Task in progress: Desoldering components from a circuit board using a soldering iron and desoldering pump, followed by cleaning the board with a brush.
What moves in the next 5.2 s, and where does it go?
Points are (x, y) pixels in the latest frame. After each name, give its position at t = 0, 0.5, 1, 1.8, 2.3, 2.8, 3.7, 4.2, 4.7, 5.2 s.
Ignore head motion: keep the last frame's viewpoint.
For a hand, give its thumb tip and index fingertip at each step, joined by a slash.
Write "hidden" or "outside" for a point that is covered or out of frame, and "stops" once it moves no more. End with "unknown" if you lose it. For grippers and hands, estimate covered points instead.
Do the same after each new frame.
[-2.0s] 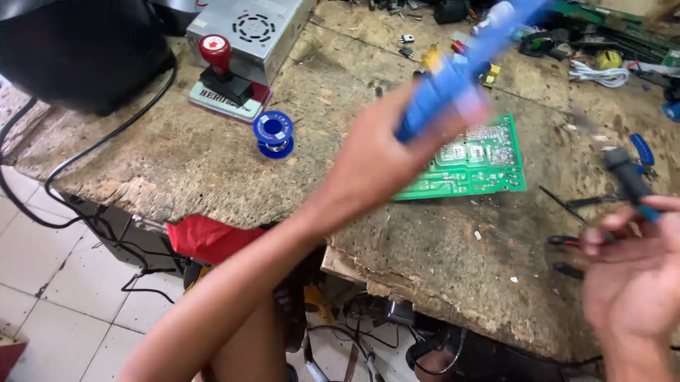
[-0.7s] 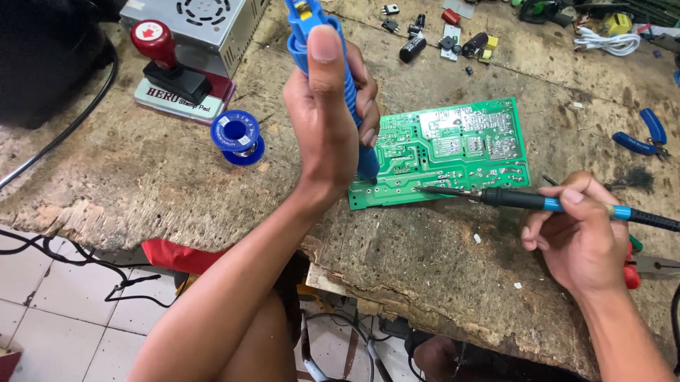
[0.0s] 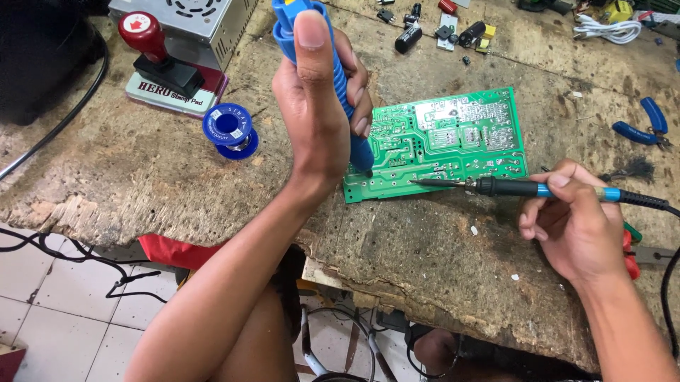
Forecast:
blue desoldering pump: (334, 68) (331, 70) (331, 73) (343, 76) (371, 71) (352, 75) (356, 81) (355, 83) (358, 88) (367, 91)
left hand: (306, 34)/(351, 73) (304, 34)/(349, 73) (306, 41)/(348, 71) (318, 46)/(358, 72) (345, 49)/(393, 53) (302, 58)/(386, 36) (315, 52)/(384, 89) (324, 56)/(378, 87) (326, 61)/(369, 79) (344, 70)/(389, 86)

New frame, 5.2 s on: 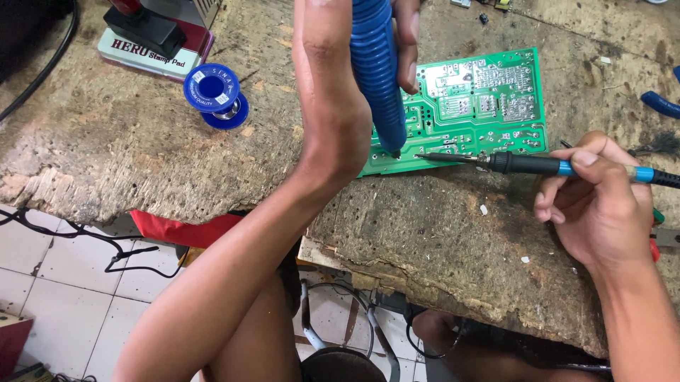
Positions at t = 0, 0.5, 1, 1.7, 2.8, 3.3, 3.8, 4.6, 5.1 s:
blue desoldering pump: (373, 34) (375, 42) (374, 54) (319, 34) (339, 36) stops
black and blue soldering iron: (533, 166) (534, 166) (534, 166) (555, 164) outside outside hidden hidden hidden
green and tan circuit board: (447, 115) (447, 115) (447, 115) (447, 115) (447, 115) (447, 115) (527, 113) (508, 167) (605, 158)
left hand: outside/(401, 29) (338, 8)/(418, 20) (343, 37)/(412, 34) (295, 41)/(368, 16) (343, 40)/outside (439, 86)/(408, 20) (408, 199)/(428, 50) (452, 196)/(412, 78) (501, 180)/(481, 73)
right hand: (575, 157)/(570, 165) (574, 157)/(567, 166) (574, 156)/(569, 166) (600, 155)/(588, 164) outside outside outside (540, 122)/(536, 117) (548, 143)/(575, 124)

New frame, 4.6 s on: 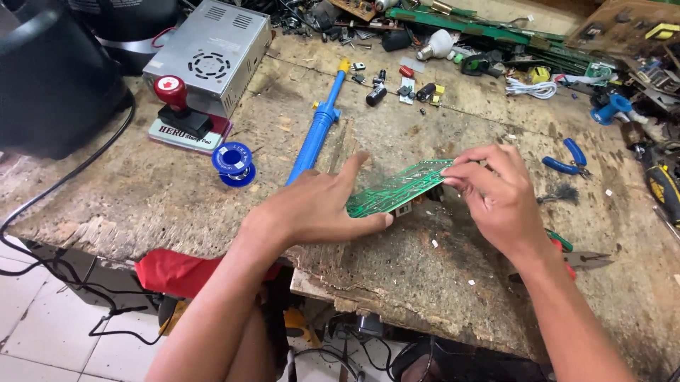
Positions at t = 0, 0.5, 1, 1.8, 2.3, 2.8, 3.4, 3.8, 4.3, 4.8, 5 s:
green and tan circuit board: (402, 191) (421, 179) (420, 175) (418, 176) (419, 177) (416, 176) (414, 175) (416, 178) (409, 193) (401, 181) (404, 180)
small metal slide switch: (404, 209) hidden hidden hidden hidden (417, 200) hidden hidden hidden hidden hidden
left hand: (391, 219)/(366, 151) (419, 208)/(406, 148) (414, 209)/(391, 142) (411, 205)/(386, 151) (413, 208)/(378, 179) (407, 206)/(376, 177) (407, 204)/(372, 175) (404, 211)/(375, 178) (387, 229)/(366, 184) (387, 237)/(358, 240) (378, 220)/(357, 199)
right hand: (449, 177)/(445, 174) (452, 189)/(466, 177) (413, 208)/(430, 202) (412, 206)/(425, 203) (414, 205)/(425, 201) (409, 206)/(423, 203) (404, 201)/(424, 201) (408, 201)/(425, 213) (434, 219)/(441, 206) (418, 222)/(424, 211) (424, 212)/(430, 202)

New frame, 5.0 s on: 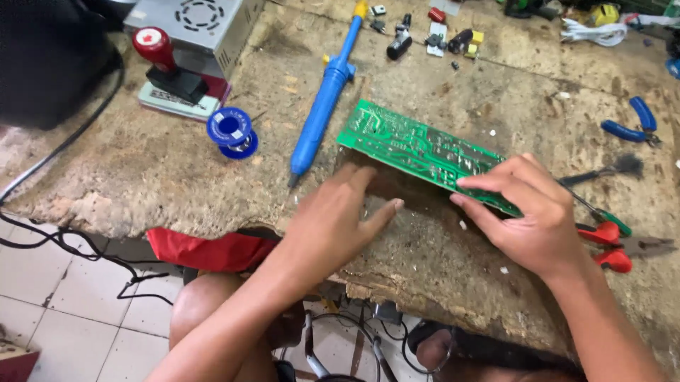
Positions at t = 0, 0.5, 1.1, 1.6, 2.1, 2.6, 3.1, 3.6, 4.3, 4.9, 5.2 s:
green and tan circuit board: (430, 155) (433, 155) (438, 157) (436, 159) (436, 162) (438, 160) (438, 161) (440, 159) (491, 146) (493, 134) (488, 142)
left hand: (398, 204)/(374, 178) (408, 175)/(395, 187) (411, 174)/(395, 188) (404, 177)/(401, 178) (407, 177)/(413, 179) (420, 181)/(413, 178) (412, 182)/(407, 170) (413, 196)/(396, 195) (438, 233)/(431, 216) (448, 217)/(444, 206) (453, 213)/(449, 203)
right hand: (453, 195)/(462, 184) (461, 194)/(473, 181) (467, 196)/(482, 181) (462, 200)/(474, 187) (463, 200)/(475, 189) (466, 201)/(481, 188) (466, 203)/(478, 192) (470, 201)/(482, 188) (534, 151)/(548, 155) (564, 140)/(565, 129) (543, 166)/(557, 141)

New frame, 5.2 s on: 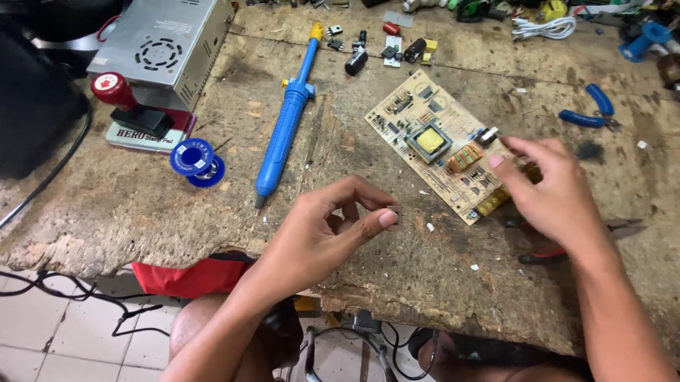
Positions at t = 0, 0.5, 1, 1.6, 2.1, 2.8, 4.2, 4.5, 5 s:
small metal slide switch: (393, 213) (398, 209) (430, 221) (456, 218) (447, 228) (419, 221) (391, 188) (394, 190) (404, 191)
small black brush: (582, 153) (582, 153) (582, 153) (573, 167) (557, 171) (509, 180) (465, 200) (473, 221) (502, 220)
left hand: (394, 220)/(393, 210) (404, 238)/(400, 198) (429, 241)/(436, 212) (459, 235)/(463, 204) (450, 254)/(454, 213) (423, 239)/(422, 203) (399, 207)/(387, 173) (396, 205)/(393, 176) (402, 207)/(404, 176)
right hand: (492, 162)/(506, 136) (533, 168)/(527, 145) (651, 177)/(649, 159) (604, 183)/(589, 154) (582, 175)/(578, 162) (506, 202)/(540, 134) (444, 217)/(446, 215) (452, 242)/(453, 241) (502, 232)/(496, 236)

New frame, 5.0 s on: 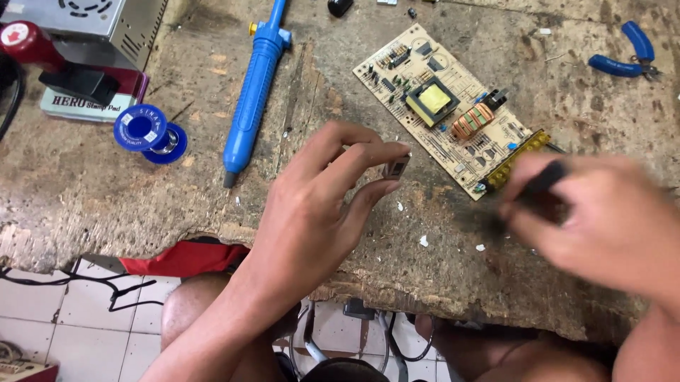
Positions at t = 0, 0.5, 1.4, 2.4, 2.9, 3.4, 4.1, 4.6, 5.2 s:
small metal slide switch: (397, 167) (406, 168) (397, 163) (382, 142) (376, 128) (381, 148) (384, 156) (391, 175) (375, 160)
small black brush: (521, 196) (494, 211) (556, 156) (555, 175) (583, 190) (575, 217) (556, 200) (572, 186) (584, 184)
left hand: (395, 186)/(398, 147) (409, 187)/(409, 146) (404, 189)/(396, 140) (371, 165)/(392, 129) (359, 150)/(385, 121) (391, 179)/(380, 125) (394, 185)/(387, 131) (403, 205)/(370, 106) (382, 179)/(367, 128)
right hand: (517, 208)/(510, 212) (471, 231)/(477, 234) (534, 164)/(511, 154) (520, 175)/(515, 164) (551, 181)/(544, 161) (546, 220)/(521, 198) (518, 195)/(511, 180) (537, 176)/(534, 167) (579, 193)/(567, 175)

